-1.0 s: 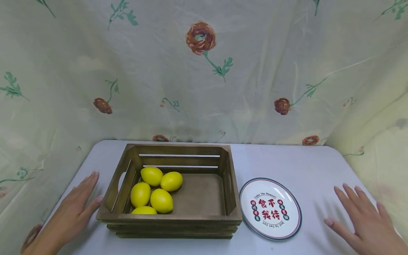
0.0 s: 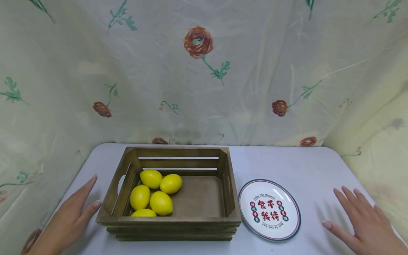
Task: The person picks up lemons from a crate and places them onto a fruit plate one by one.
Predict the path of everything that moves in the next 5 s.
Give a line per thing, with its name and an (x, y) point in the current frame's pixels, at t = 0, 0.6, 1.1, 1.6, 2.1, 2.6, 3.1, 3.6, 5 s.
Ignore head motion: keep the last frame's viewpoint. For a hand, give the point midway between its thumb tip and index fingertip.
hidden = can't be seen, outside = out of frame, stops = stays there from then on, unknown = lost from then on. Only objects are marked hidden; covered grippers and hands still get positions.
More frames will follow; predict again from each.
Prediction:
left hand: (111, 183) (117, 181) (121, 180) (124, 182) (131, 188) (133, 193) (133, 191) (133, 190) (130, 190)
right hand: (325, 200) (321, 199) (318, 196) (318, 196) (312, 191) (304, 187) (289, 184) (275, 177) (212, 159)

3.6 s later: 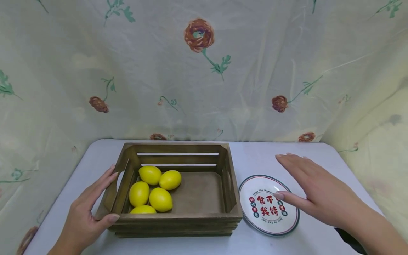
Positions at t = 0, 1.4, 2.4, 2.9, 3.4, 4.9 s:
yellow lemon: (170, 180) (170, 180) (170, 180) (170, 180) (166, 184) (178, 195)
left hand: (132, 188) (129, 187) (128, 187) stops
right hand: (276, 174) (213, 156) (176, 168) (173, 178) (173, 184) (190, 187)

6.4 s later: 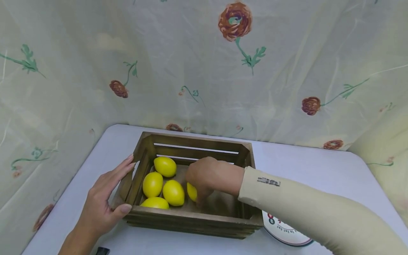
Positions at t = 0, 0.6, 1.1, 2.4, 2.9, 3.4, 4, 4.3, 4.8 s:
yellow lemon: (193, 191) (193, 188) (195, 178) (236, 185) (253, 196) (271, 198) (279, 196) (278, 200) (276, 202)
right hand: (204, 191) (202, 185) (201, 178) (233, 183) (248, 194) (265, 197) (273, 193) (273, 196) (271, 200)

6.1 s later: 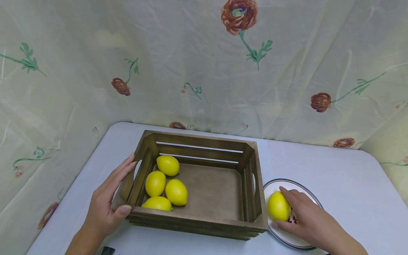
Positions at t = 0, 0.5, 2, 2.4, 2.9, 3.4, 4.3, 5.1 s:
right hand: (274, 202) (276, 201) (274, 184) (260, 183) (243, 178) (221, 174) (194, 174) (183, 187)

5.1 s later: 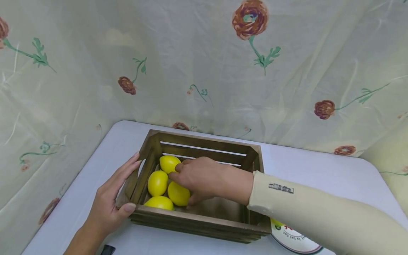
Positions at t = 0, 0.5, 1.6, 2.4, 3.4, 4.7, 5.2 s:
yellow lemon: (178, 193) (177, 194) (182, 204) (184, 205) (182, 193) (189, 196) (200, 191)
right hand: (186, 187) (182, 189) (188, 195) (190, 196) (190, 190) (196, 192) (206, 187)

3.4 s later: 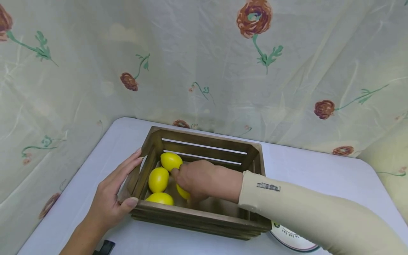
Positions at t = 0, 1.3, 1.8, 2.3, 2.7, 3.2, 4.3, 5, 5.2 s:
yellow lemon: (184, 190) (191, 193) (202, 187) (209, 180) (226, 182) (252, 184) (303, 188) (300, 193) (300, 194)
right hand: (191, 187) (198, 188) (208, 184) (213, 180) (225, 181) (246, 183) (297, 185) (293, 188) (292, 189)

